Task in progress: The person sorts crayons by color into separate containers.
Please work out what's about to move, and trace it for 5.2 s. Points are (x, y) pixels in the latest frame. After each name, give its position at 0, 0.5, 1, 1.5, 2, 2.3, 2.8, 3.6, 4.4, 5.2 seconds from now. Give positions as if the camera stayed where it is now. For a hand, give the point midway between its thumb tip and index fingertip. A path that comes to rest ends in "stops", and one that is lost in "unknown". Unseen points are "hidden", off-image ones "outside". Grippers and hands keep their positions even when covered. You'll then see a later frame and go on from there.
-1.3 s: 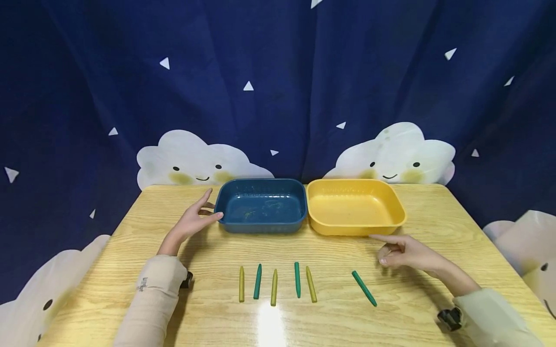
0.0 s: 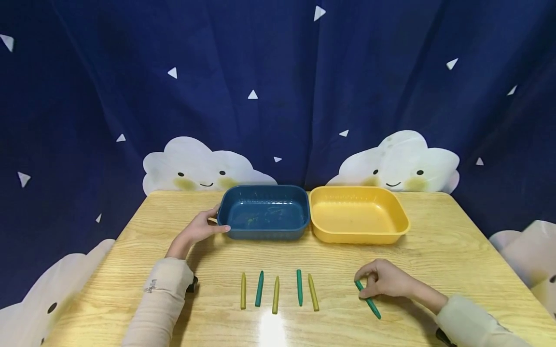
green crayon: (368, 299) (369, 294) (369, 274) (366, 250) (358, 221) (351, 209) (340, 196) (321, 178) (306, 174) (290, 174)
right hand: (359, 287) (363, 280) (364, 259) (363, 235) (355, 210) (348, 198) (337, 184) (322, 169) (307, 166) (291, 166)

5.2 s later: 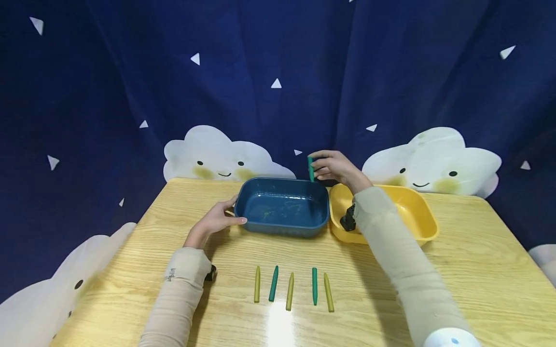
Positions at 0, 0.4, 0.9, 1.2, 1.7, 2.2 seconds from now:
green crayon: (311, 170) (296, 169) (284, 171) (279, 175) (275, 181) (265, 195)
right hand: (313, 161) (298, 160) (284, 162) (280, 166) (278, 174) (273, 182)

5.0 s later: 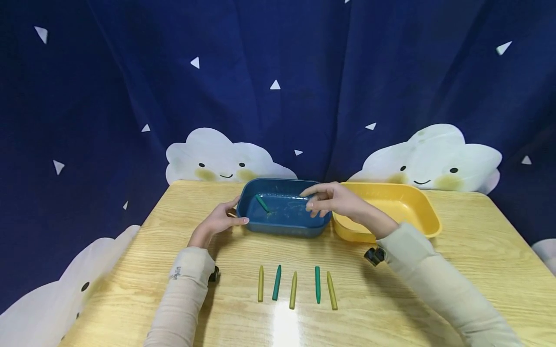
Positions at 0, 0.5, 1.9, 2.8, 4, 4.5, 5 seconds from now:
green crayon: (317, 284) (317, 284) (317, 284) (317, 284) (315, 275) (314, 258) (314, 233)
right hand: (306, 201) (311, 223) (322, 264) (320, 271) (323, 264) (322, 250) (324, 223)

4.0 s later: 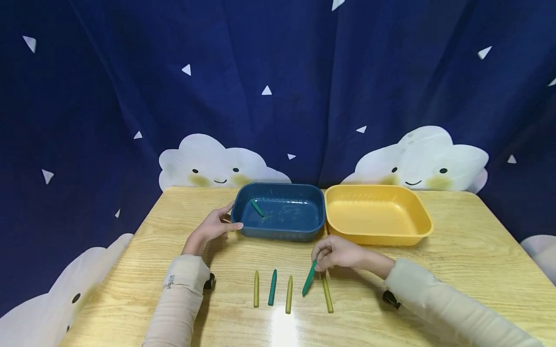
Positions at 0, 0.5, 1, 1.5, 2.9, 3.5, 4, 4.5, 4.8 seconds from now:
green crayon: (309, 278) (308, 261) (308, 236) (304, 214) (294, 171) (279, 172) (266, 173) (258, 192) (256, 197)
right hand: (317, 267) (316, 252) (317, 226) (313, 201) (300, 159) (287, 159) (278, 165) (267, 184) (266, 189)

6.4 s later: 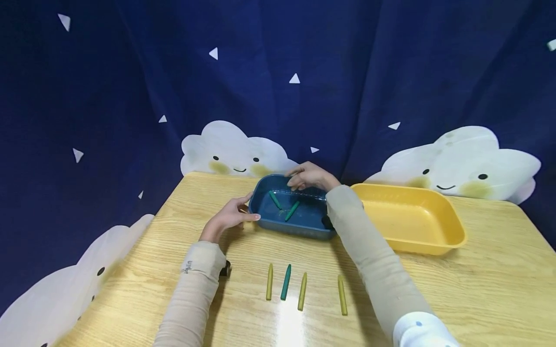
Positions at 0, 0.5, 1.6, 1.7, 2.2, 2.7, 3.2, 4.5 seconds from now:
right hand: (289, 180) (290, 174) (297, 192) (297, 195) (298, 211) (296, 233) (294, 253) (295, 271)

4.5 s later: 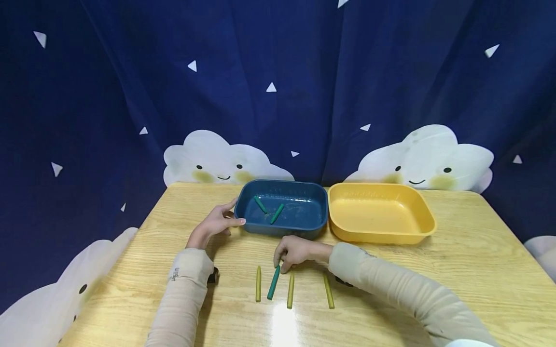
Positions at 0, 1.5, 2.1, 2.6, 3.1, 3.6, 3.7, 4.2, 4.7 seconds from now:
green crayon: (274, 282) (278, 247) (280, 217) (276, 190) (271, 179) (266, 183) (266, 185) (265, 192) (263, 202)
right hand: (281, 270) (286, 231) (289, 201) (284, 176) (280, 166) (275, 171) (274, 172) (273, 181) (271, 192)

